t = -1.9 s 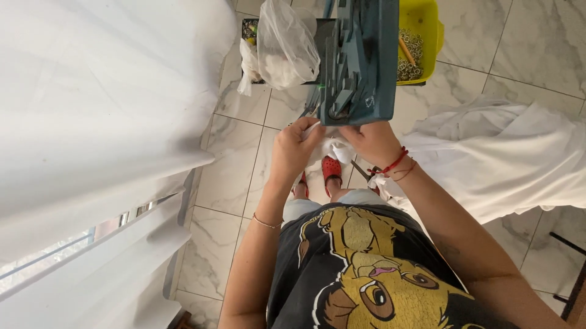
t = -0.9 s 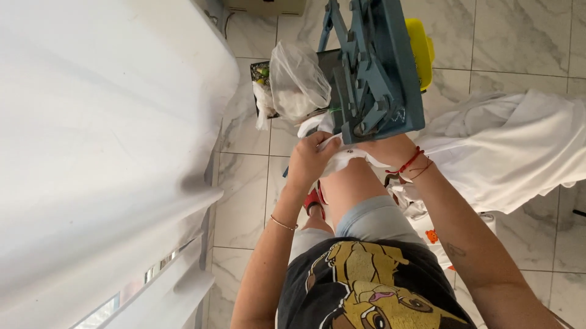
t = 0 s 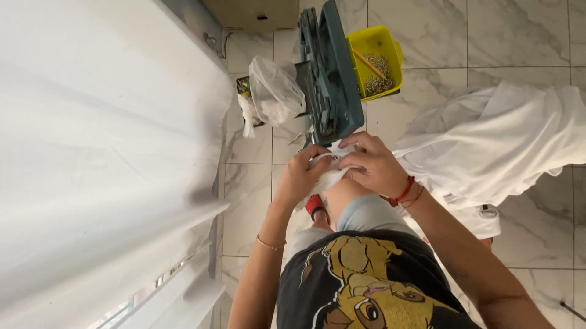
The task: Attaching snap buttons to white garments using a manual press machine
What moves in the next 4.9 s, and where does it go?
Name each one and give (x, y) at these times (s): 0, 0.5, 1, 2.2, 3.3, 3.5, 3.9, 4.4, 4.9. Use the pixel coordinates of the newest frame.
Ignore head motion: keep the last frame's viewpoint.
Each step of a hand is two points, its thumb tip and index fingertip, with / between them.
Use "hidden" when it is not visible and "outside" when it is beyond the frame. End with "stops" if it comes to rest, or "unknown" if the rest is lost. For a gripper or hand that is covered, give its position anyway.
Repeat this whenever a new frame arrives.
white garment: (331, 169) (360, 159) (343, 153) (332, 154) (340, 164) (339, 164) (332, 167) (330, 169) (326, 171)
left hand: (329, 160)/(329, 157) (357, 154)/(359, 152) (357, 163)/(342, 160) (334, 165)/(330, 164) (330, 173)/(330, 169) (328, 174)/(328, 169) (323, 177)/(323, 174) (320, 179)/(321, 177) (313, 182)/(314, 181)
right hand: (338, 172)/(339, 166) (363, 148)/(358, 139) (351, 149)/(349, 153) (334, 118)/(331, 118) (364, 73)/(367, 75) (364, 74)/(366, 73) (366, 74)/(366, 78) (327, 128)/(327, 121) (344, 186)/(338, 155)

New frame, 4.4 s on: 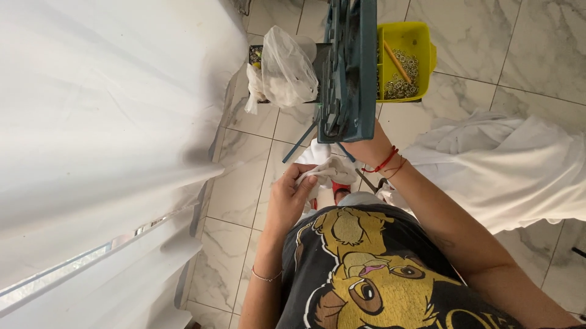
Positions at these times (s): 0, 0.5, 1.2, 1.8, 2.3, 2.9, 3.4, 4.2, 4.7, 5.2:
white garment: (326, 167) (321, 168) (333, 179) (329, 182) (325, 189) (327, 158) (320, 146) (322, 148) (340, 168) (383, 170)
left hand: (313, 176)/(314, 173) (304, 177)/(306, 176) (315, 198)/(305, 195) (324, 201)/(322, 193) (328, 187)/(329, 184) (319, 137)/(318, 140) (318, 135)/(316, 137) (316, 135)/(315, 136) (337, 161)/(334, 159) (372, 170)/(371, 164)
right hand: (333, 122)/(335, 115) (336, 187)/(338, 154) (377, 168)/(370, 168) (377, 177)/(369, 173) (330, 187)/(334, 186) (331, 133)/(337, 136) (330, 130)/(339, 133) (327, 127)/(337, 131) (339, 184)/(346, 173) (385, 177)/(388, 173)

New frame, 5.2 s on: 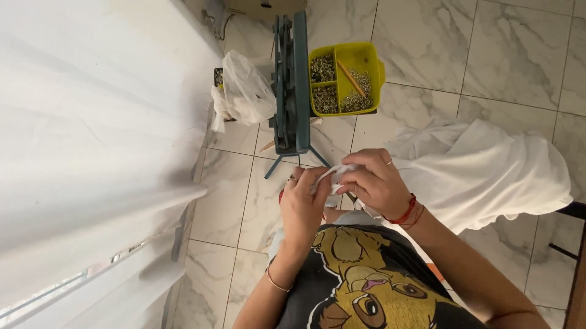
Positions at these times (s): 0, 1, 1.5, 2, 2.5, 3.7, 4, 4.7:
white garment: (336, 178) (336, 189) (324, 160) (293, 167) (298, 172) (296, 171) (289, 176) (291, 181)
left hand: (327, 179)/(326, 173) (335, 187)/(334, 183) (314, 172)/(315, 176) (297, 173)/(298, 178) (296, 175)/(295, 179) (291, 177)/(292, 181) (286, 181)/(286, 186) (285, 186)/(283, 194)
right hand: (337, 185)/(341, 180) (338, 185)/(339, 180) (327, 134)/(325, 124) (327, 62)/(330, 69) (300, 138)/(302, 137) (350, 91)/(351, 87) (348, 96)/(346, 91) (342, 74)/(346, 75)

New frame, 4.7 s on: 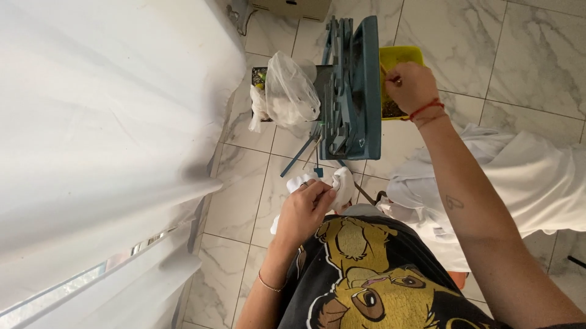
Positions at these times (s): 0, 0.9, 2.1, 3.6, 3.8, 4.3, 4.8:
white garment: (337, 187) (336, 186) (336, 186) (323, 187) (321, 197) (312, 212) (308, 209)
left hand: (332, 192)/(328, 200) (332, 188)/(331, 192) (331, 188)/(330, 192) (304, 197)/(301, 182) (289, 200)/(289, 194) (286, 221)/(282, 218) (279, 214)/(281, 206)
right hand: (384, 78)/(388, 79) (349, 125)/(351, 121) (388, 104)/(383, 98) (361, 198)/(360, 197) (370, 198)/(350, 197) (357, 222)/(337, 224) (317, 221)/(307, 220)

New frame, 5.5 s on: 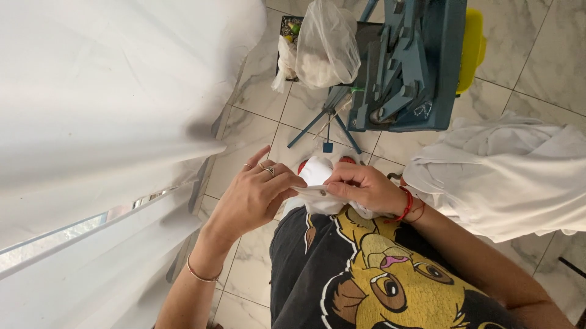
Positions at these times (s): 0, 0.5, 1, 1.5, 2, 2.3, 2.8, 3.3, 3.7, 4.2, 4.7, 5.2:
white garment: (320, 189) (346, 170) (356, 169) (365, 142) (356, 142) (355, 141) (357, 143) (391, 166) (452, 233) (528, 288) (527, 288) outside
left hand: (303, 190)/(303, 187) (343, 179)/(340, 169) (355, 160)/(355, 157) (358, 124)/(353, 124) (355, 123)/(349, 125) (354, 123)/(348, 126) (357, 125)/(351, 126) (392, 178)/(391, 173) (460, 223)/(457, 219) (539, 284)/(527, 280) (550, 290)/(539, 278) (449, 224)/(447, 214)
right hand: (328, 184)/(327, 194) (349, 166)/(347, 175) (363, 155)/(364, 162) (377, 126)/(378, 129) (372, 133)/(373, 130) (371, 151)/(372, 145) (376, 142)/(377, 132) (386, 184)/(390, 178) (452, 222)/(463, 223) (514, 269)/(524, 270) (519, 277)/(529, 275) outside

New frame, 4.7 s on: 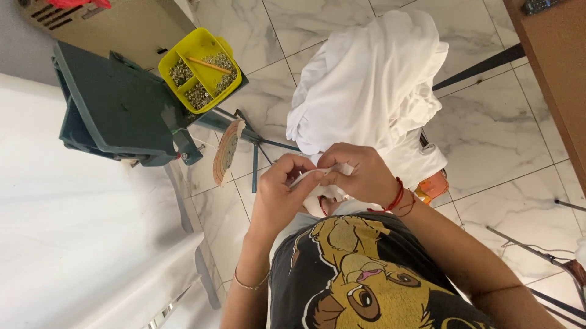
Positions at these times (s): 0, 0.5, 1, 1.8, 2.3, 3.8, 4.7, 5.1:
white garment: (320, 183) (387, 128) (409, 104) (367, 91) (370, 89) (392, 96) (404, 94) (396, 95)
left hand: (323, 173)/(315, 170) (310, 169)/(306, 163) (293, 91)/(285, 101) (323, 115)/(320, 120) (319, 118)/(320, 107) (302, 129)/(291, 100) (307, 131)/(298, 104) (312, 135)/(299, 113)
right hand: (317, 178)/(321, 171) (435, 124)/(451, 108) outside/(569, 8) (400, 94)/(403, 86) (430, 96)/(415, 96) (519, 101)/(523, 95) (570, 95)/(585, 85) (559, 96)/(572, 97)

